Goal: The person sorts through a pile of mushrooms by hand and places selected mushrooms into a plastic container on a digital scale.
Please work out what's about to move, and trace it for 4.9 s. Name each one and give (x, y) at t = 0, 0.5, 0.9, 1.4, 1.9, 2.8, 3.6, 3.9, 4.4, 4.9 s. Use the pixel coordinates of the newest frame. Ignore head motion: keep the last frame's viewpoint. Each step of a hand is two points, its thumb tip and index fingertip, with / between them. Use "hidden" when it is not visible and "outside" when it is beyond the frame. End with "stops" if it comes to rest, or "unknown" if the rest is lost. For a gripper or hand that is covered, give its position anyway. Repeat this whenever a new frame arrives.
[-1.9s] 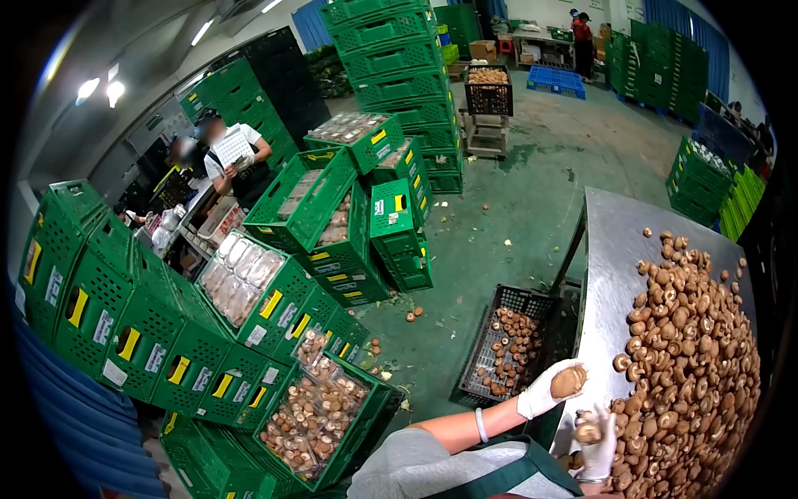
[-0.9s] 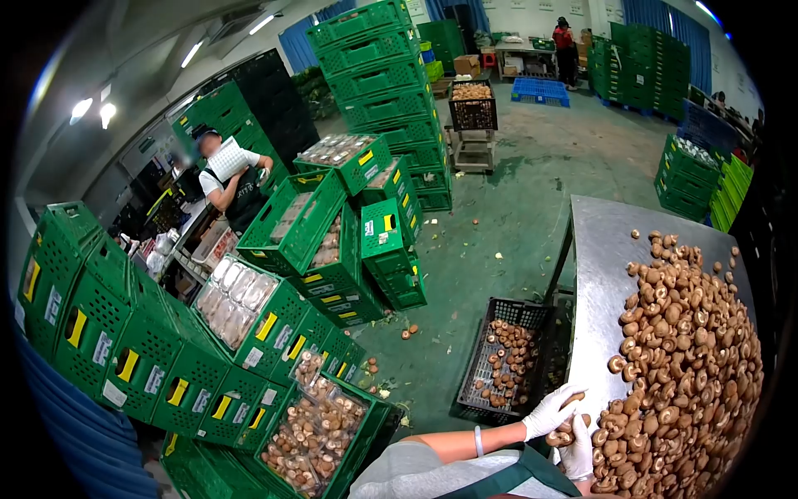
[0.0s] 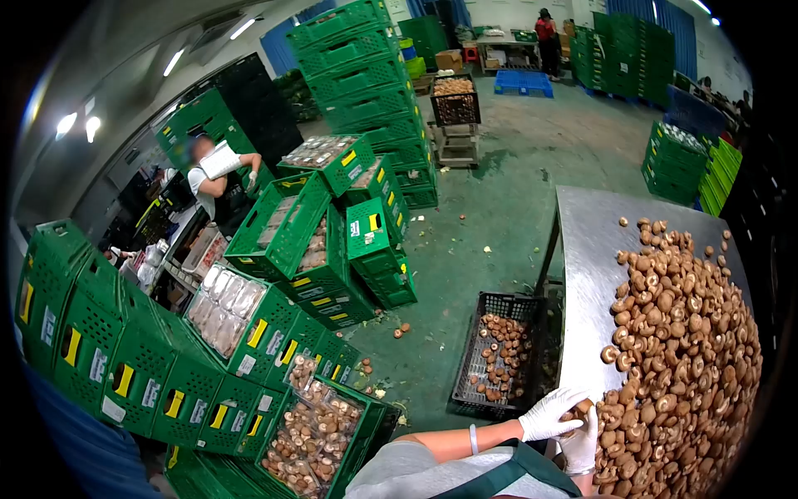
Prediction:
handful of brown mushrooms: (577, 414) (581, 417) (585, 416) (582, 414) (588, 421) (625, 491) hidden hidden hidden hidden
brown shiitake mushroom: (582, 407) (587, 413) (591, 413) (587, 411) (601, 419) (636, 495) hidden hidden hidden hidden
left hand: (575, 421)/(588, 388) (579, 431)/(595, 392) (579, 428)/(593, 394) (576, 425)/(588, 391) (592, 439)/(608, 408) (598, 410)/(612, 395) (605, 420)/(613, 414) (610, 416)/(613, 417) (594, 401)/(601, 408) (590, 397)/(601, 394)
right hand: (597, 409)/(575, 397) (601, 406)/(581, 396) (605, 407)/(586, 397) (600, 405)/(581, 396) (613, 413)/(596, 402) outside/(643, 485) (644, 492)/(650, 497) (640, 455)/(650, 452) (651, 419)/(660, 418) (630, 423)/(646, 410)

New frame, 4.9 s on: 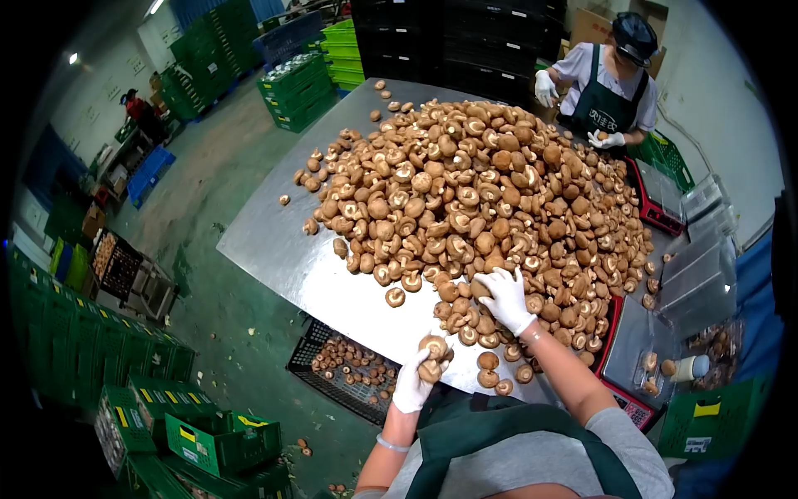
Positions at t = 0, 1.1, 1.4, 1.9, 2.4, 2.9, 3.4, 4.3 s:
bunch of shiitake mushrooms: (433, 358) (373, 348) (459, 320) (502, 263) hidden hidden hidden (587, 330)
small handful of mushrooms: hidden hidden hidden hidden (395, 274) (345, 321) (398, 311) (552, 323)
left hand: (427, 351)/(431, 332) (371, 344)/(361, 330) (413, 271)/(401, 256) (463, 279)/(459, 263) (375, 272)/(392, 260) (334, 316)/(341, 305) (409, 319)/(395, 301) (544, 291)/(562, 297)
right hand: (481, 300)/(477, 278) (415, 328)/(395, 327) (473, 292)/(444, 303) (505, 235)/(490, 239) (425, 235)/(416, 225) (469, 260)/(455, 250) (458, 264)/(447, 249) (623, 320)/(598, 306)

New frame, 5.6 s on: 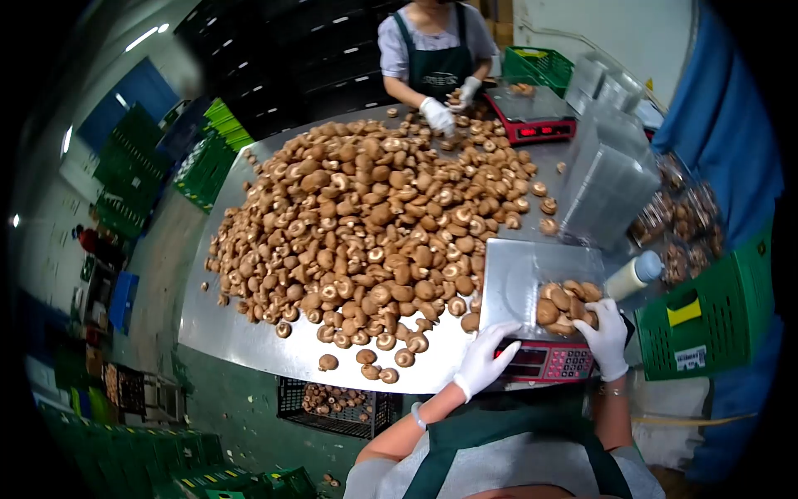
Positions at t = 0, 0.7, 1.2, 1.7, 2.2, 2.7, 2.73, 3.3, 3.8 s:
brown shiitake mushroom: hidden hidden (435, 290) (397, 325) (551, 314) (603, 318) (603, 318) (604, 318) (597, 316)
brown shiitake mushroom: hidden hidden hidden (313, 302) (476, 303) (561, 284) (561, 284) (544, 294) (540, 293)
left hand: (515, 345)/(516, 326) (327, 369)/(339, 362) (294, 350)/(280, 343) (298, 303)/(315, 297) (476, 310)/(473, 289) (544, 279)/(549, 268) (544, 279)/(548, 267) (558, 309)/(559, 277) (501, 352)/(503, 328)
right hand: (580, 322)/(591, 309) (394, 306)/(391, 286) (441, 267)/(428, 271) (393, 300)/(381, 311) (536, 321)/(549, 302) (621, 310)/(631, 291) (621, 310)/(630, 291) (601, 317)/(611, 302) (579, 334)/(603, 300)

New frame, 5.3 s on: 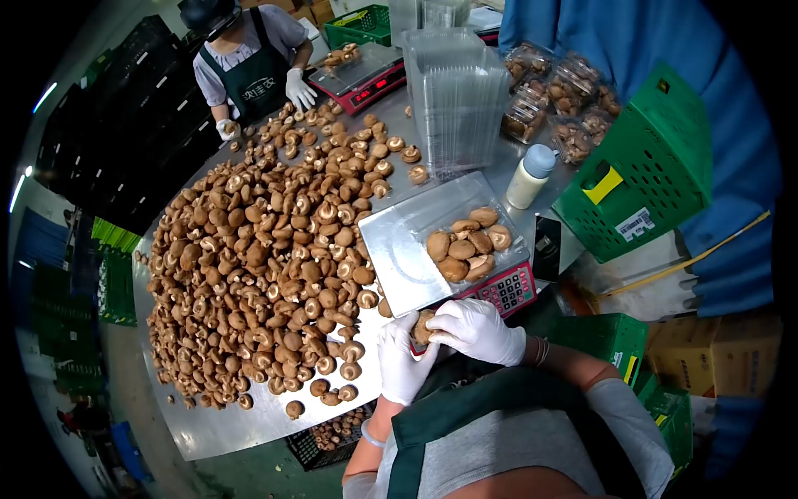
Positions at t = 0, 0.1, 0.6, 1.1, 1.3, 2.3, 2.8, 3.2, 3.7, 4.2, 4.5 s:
brown shiitake mushroom: (425, 328) (425, 327) (449, 319) (457, 320) (370, 342) (269, 434) hidden hidden hidden hidden hidden
brown shiitake mushroom: hidden hidden hidden hidden hidden hidden hidden (373, 319) (339, 340) hidden hidden
left hand: (434, 342)/(415, 313) (433, 341)/(417, 314) (453, 338)/(438, 301) (463, 338)/(453, 304) (382, 352)/(367, 333) (275, 429)/(259, 434) (273, 341)/(253, 326) (366, 331)/(376, 299) (326, 344)/(332, 322) (278, 406)/(253, 409) (263, 273)/(239, 269)
right hand: (434, 338)/(434, 324) (433, 338)/(434, 326) (485, 322)/(482, 316) (524, 287)/(521, 282) (514, 309)/(514, 308) (538, 225)/(533, 207) (488, 254)/(484, 240) (414, 344)/(406, 302) (489, 258)/(494, 214) (508, 226)/(507, 202) (503, 241)/(502, 219)

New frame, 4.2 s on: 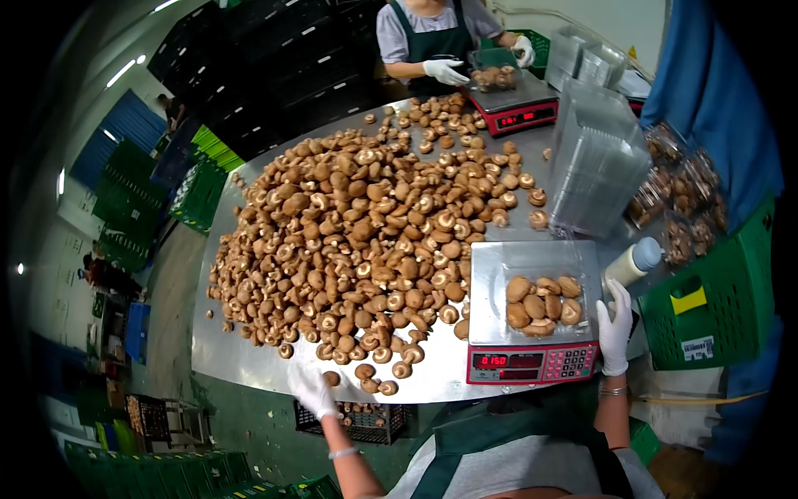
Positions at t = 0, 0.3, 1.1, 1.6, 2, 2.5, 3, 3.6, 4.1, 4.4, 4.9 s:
clear plastic clamshell container: (544, 297) (544, 297) (544, 297) (544, 297) (544, 297) (544, 297) (544, 297) (545, 294) (536, 306) (583, 275) hidden
bunch of shiitake mushrooms: (542, 304) (542, 304) (542, 304) (542, 304) (542, 304) (542, 304) (542, 304) (542, 304) (540, 309) (579, 275) hidden
large brown shiitake mushroom: hidden hidden hidden hidden (379, 240) (568, 296) (573, 322) (573, 322) (564, 318) hidden hidden
left hand: (318, 371)/(294, 363) (364, 250)/(343, 236) (382, 234)/(373, 220) (378, 246)/(374, 232) (288, 383)/(279, 379) (310, 354)/(311, 335) (569, 296)/(570, 273) (493, 332)/(488, 311) (500, 344)/(497, 341) (507, 348)/(512, 330) (462, 366)/(471, 357)
right hand: (600, 305)/(609, 283) (592, 317)/(599, 297) (517, 262)/(513, 244) (370, 205)/(372, 189) (373, 237)/(369, 231) (557, 308)/(573, 280) (610, 337)/(622, 317) (587, 242)/(582, 232) (578, 323)/(572, 334) (642, 265)/(635, 279) (635, 153)/(644, 134)

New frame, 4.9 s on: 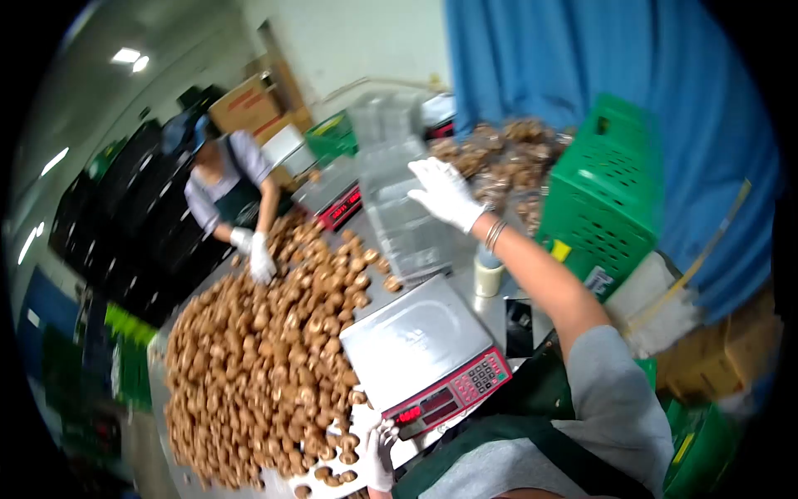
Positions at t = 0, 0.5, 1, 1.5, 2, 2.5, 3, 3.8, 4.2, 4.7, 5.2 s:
clear plastic clamshell container: hidden (394, 158) (412, 343) stops
few brown mushrooms: hidden hidden hidden hidden hidden (302, 420) (318, 417) (408, 357) (423, 350) (406, 350) (406, 350)
brown shiitake mushroom: hidden hidden hidden hidden hidden hidden hidden (285, 445) (392, 347) (380, 341) (380, 341)
left hand: (373, 431)/(380, 421) (376, 475)/(378, 465) (305, 475)/(295, 471) (253, 479)/(249, 477) (296, 459)/(278, 451) (293, 453)/(285, 435) (272, 441)/(274, 438) (283, 435)/(268, 434) (389, 355)/(369, 339) (327, 453)/(313, 441) (271, 445)/(280, 436)
right hand: (411, 189)/(414, 167) (402, 177)/(412, 180) (388, 392)/(369, 369) (296, 409)/(294, 405) (271, 420)/(258, 415) (277, 411)/(274, 412) (301, 398)/(286, 400) (402, 364)/(397, 351) (414, 361)/(402, 340) (297, 400)/(290, 376) (290, 410)/(274, 397)

